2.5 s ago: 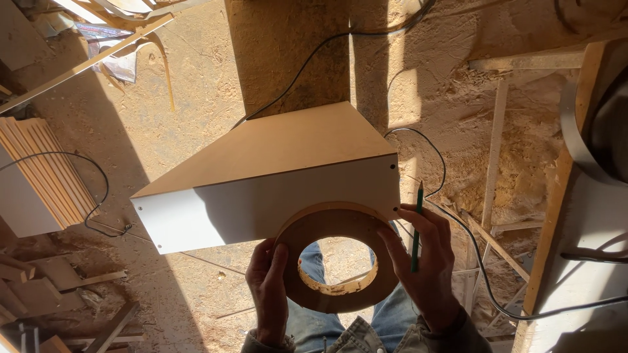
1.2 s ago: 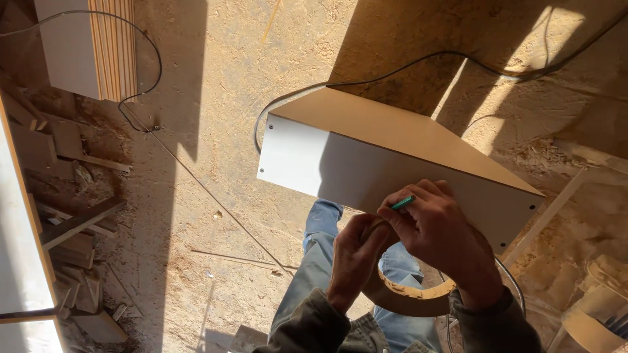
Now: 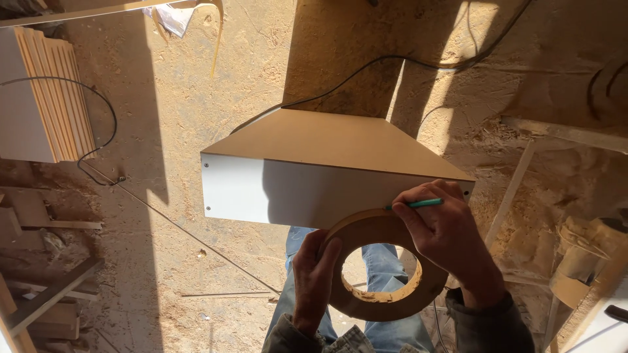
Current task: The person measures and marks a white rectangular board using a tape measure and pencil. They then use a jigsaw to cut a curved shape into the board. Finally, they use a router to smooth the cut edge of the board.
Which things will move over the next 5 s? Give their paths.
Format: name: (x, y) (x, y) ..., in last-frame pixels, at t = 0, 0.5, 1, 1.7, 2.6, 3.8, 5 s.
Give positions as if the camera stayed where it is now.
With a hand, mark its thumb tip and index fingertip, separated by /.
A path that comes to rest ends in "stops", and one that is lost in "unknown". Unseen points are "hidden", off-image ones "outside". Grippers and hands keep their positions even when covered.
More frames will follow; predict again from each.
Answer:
wooden ring template: (381, 266) (385, 263) (385, 262) (382, 263) (385, 265) (375, 268) (361, 332)
green pencil: (416, 204) (462, 219) (476, 226) (492, 250) (500, 243) (396, 203) (506, 344)
left hand: (337, 242)/(338, 235) (333, 240)/(334, 231) (331, 237)/(332, 229) (327, 237)/(328, 228) (329, 239)/(330, 231) (336, 239)/(336, 232) (324, 310)/(319, 292)
right hand: (395, 206)/(399, 205) (439, 219)/(443, 215) (454, 227)/(460, 222) (473, 244)/(478, 243) (475, 239)/(483, 238) (374, 205)/(379, 204) (486, 335)/(493, 325)

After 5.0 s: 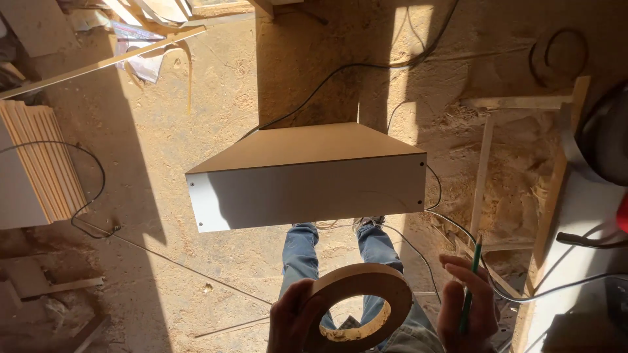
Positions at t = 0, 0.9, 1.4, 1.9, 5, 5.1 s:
wooden ring template: (355, 308) outside outside outside hidden hidden
green pencil: (471, 282) outside outside outside hidden hidden
left hand: (321, 298)/(314, 283) outside unknown
right hand: (455, 279)/(458, 269) outside outside outside unknown

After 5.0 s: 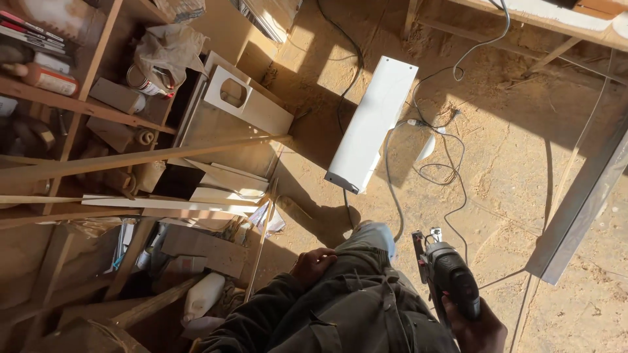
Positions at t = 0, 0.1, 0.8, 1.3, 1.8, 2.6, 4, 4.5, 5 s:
black and red jigsaw: hidden (435, 277) (378, 174) (384, 126) (392, 114) (392, 125) (390, 122) (390, 120) (389, 117)
left hand: (334, 259)/(333, 252) (330, 257)/(328, 250) (327, 165)/(330, 165) (360, 128)/(362, 123) (367, 130)/(374, 114) (367, 135)/(373, 123) stops

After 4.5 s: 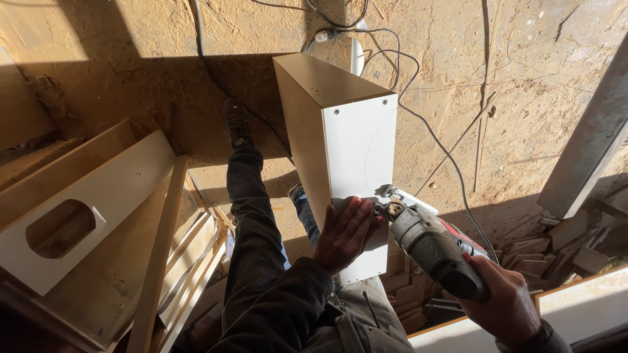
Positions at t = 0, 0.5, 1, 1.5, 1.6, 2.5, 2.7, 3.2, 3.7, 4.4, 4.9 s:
black and red jigsaw: (435, 247) (431, 243) (428, 241) (426, 238) (423, 237) (410, 230) (410, 231) (408, 229) (404, 227) (402, 215) (400, 211)
white and brown board box: (349, 178) (352, 178) (350, 179) (355, 181) (353, 178) (350, 173) (352, 171) (351, 166) (349, 161) (347, 154) (346, 149)
left hand: (375, 226)/(374, 210) (375, 225)/(370, 208) (370, 229)/(354, 193) (337, 100)/(333, 109) (335, 98)/(330, 108) (334, 98)/(326, 106) (334, 100)/(327, 107) (335, 98)/(325, 106) stops
right hand: (449, 286)/(462, 263) (452, 279)/(461, 261) (449, 279)/(460, 256) (449, 276)/(459, 253) (446, 276)/(457, 252) (431, 273)/(439, 246) (428, 271)/(437, 250) (420, 265)/(431, 249) (408, 260)/(423, 237) (404, 248)/(422, 227) (402, 242)/(418, 224)

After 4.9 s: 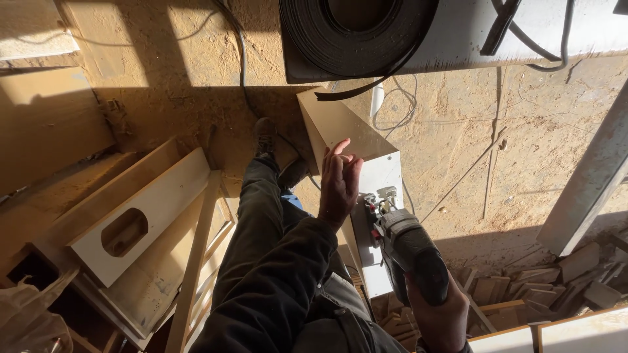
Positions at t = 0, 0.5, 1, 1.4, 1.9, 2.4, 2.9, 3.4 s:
black and red jigsaw: (408, 250) (405, 246) (402, 245) (398, 245) (395, 240) (399, 235) (403, 229) (409, 224)
white and brown board box: (367, 196) (359, 194) (365, 195) (369, 193) (371, 195) (376, 191) stops
left hand: (359, 163)/(350, 165) (371, 143)/(365, 145) (390, 139)/(387, 130) stops
right hand: (409, 275)/(422, 262) (403, 278)/(417, 275) (399, 276)/(413, 269) (393, 273)/(408, 262) (387, 268)/(402, 263) (390, 261)/(408, 250) (391, 256)/(409, 243) (396, 248)/(412, 237)

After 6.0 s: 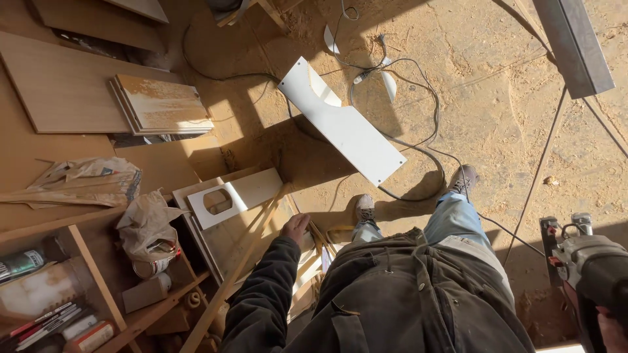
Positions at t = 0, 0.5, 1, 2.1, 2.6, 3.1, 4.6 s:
black and red jigsaw: hidden (614, 203) outside outside outside outside hidden
left hand: (309, 218)/(304, 215) (382, 272)/(376, 281) (412, 251)/(412, 260) unknown

